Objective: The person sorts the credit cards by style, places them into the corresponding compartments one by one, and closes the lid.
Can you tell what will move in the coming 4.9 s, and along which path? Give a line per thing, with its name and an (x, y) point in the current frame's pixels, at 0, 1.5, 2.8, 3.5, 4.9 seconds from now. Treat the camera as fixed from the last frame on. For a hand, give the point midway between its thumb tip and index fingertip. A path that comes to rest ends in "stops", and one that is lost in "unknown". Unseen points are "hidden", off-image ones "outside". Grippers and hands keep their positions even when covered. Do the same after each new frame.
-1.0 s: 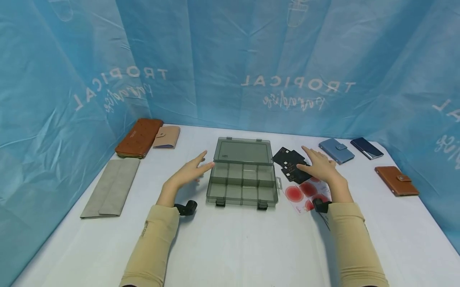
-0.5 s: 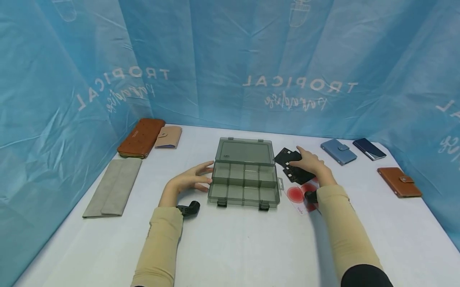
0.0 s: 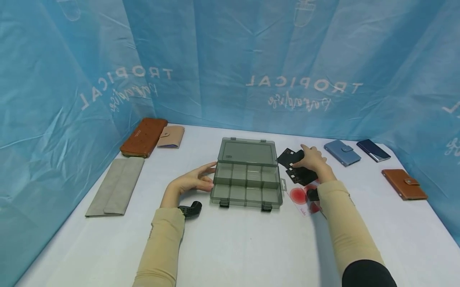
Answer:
black credit card: (296, 158) (241, 169) (231, 176) stops
black credit card: (296, 170) (296, 170) (296, 170) (297, 168) (287, 153)
right hand: (292, 154) (242, 162) (237, 167) (288, 157) (292, 146)

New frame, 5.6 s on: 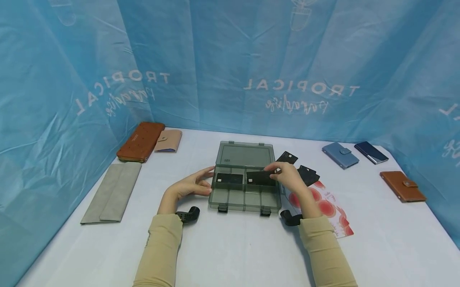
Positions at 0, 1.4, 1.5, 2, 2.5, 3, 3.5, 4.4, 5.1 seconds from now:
black credit card: (303, 171) (295, 176) (295, 176) (296, 173) (298, 168) (267, 161) (240, 171) (229, 178) (230, 180)
right hand: (262, 172) (293, 173) (293, 173) (297, 168) (300, 158) (267, 154) (239, 163) (231, 173) (277, 159)

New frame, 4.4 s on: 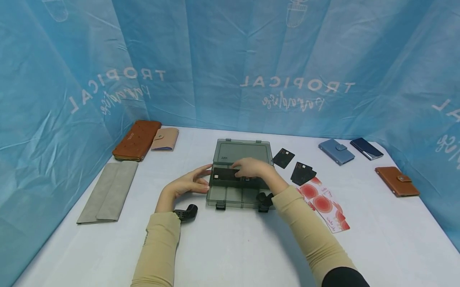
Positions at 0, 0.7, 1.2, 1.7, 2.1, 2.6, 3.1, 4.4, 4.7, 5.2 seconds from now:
black credit card: (283, 158) (281, 157) (284, 161) (285, 160) (286, 159) (288, 158) (286, 151) (257, 176) (256, 180) (256, 180)
right hand: (228, 170) (274, 156) (280, 166) (283, 165) (286, 163) (290, 157) (288, 149) (258, 173) (264, 170) (297, 168)

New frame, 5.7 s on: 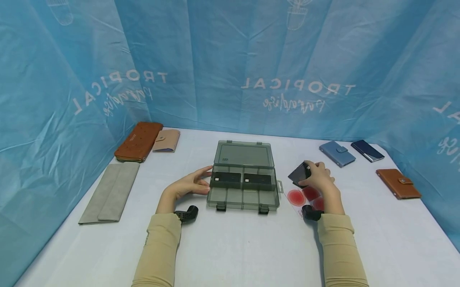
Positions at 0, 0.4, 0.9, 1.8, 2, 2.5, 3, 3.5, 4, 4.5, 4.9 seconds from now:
black credit card: (299, 172) (299, 168) (287, 158) (232, 173) (229, 176) stops
black credit card: (300, 183) (300, 183) (300, 183) (300, 183) (300, 183) (300, 183) (300, 183) (303, 179) (304, 177) (302, 169) (289, 157)
right hand: (297, 171) (299, 163) (288, 155) (234, 167) (231, 170) (232, 174) (251, 164) (292, 170) (302, 178) (298, 165) (287, 158)

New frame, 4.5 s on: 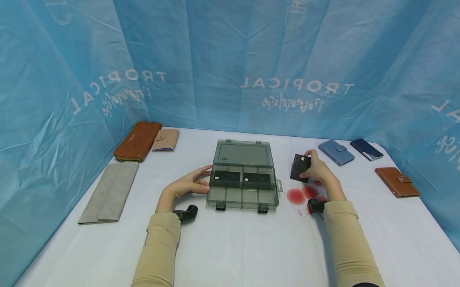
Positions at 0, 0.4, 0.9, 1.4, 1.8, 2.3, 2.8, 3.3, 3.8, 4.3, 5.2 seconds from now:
black credit card: (300, 168) (288, 156) (266, 158) (257, 177) stops
red and white card: (299, 200) (299, 200) (299, 200) (299, 200) (299, 200) (299, 200) (300, 200) (297, 186) (294, 175) (263, 171) (225, 195)
right hand: (297, 164) (286, 157) (269, 158) (259, 174) (259, 173) (282, 170) (292, 196) (292, 181) (298, 165) (267, 164) (232, 192)

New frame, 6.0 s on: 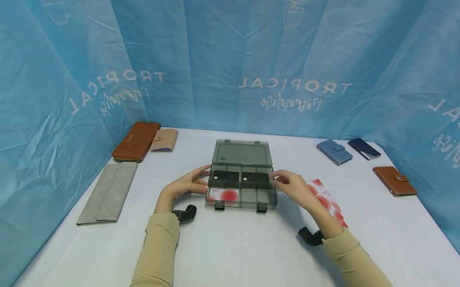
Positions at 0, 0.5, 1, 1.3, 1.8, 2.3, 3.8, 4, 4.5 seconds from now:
red and white card: (314, 187) (309, 189) (296, 185) (293, 179) (285, 167) (257, 190) (256, 197) stops
red and white card: (327, 207) (327, 207) (327, 207) (327, 207) (327, 207) (327, 207) hidden (315, 199) (299, 181)
right hand: (266, 180) (306, 189) (293, 184) (292, 178) (285, 167) (257, 185) unknown

